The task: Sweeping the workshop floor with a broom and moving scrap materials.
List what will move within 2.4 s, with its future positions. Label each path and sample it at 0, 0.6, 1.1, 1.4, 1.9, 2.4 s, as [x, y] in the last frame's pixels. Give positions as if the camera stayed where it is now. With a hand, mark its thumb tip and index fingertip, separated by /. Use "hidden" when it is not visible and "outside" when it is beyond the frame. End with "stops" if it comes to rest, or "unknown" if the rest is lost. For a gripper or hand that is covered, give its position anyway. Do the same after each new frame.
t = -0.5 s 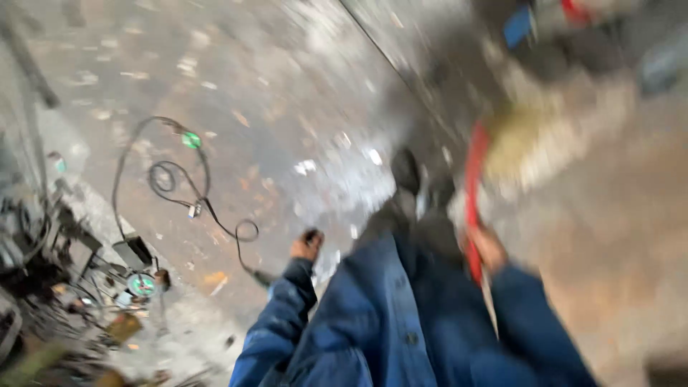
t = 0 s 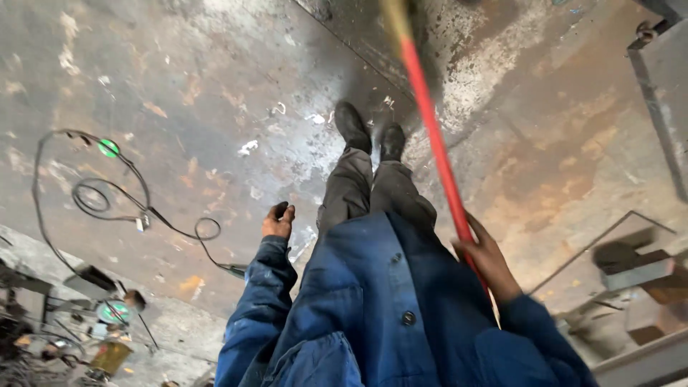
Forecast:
red-handled straw broom: [425, 108] [391, 96] [466, 247] [467, 157] [526, 173] [375, 54]
left hand: [291, 207]/[285, 204] [287, 212]/[282, 209] [301, 205]/[297, 202] [285, 199]/[281, 196] [297, 198]/[293, 194] [282, 223]/[279, 221]
right hand: [452, 240]/[459, 211] [424, 191]/[423, 166] [510, 314]/[503, 304] [493, 225]/[493, 209] [599, 261]/[603, 259] [438, 115]/[440, 94]

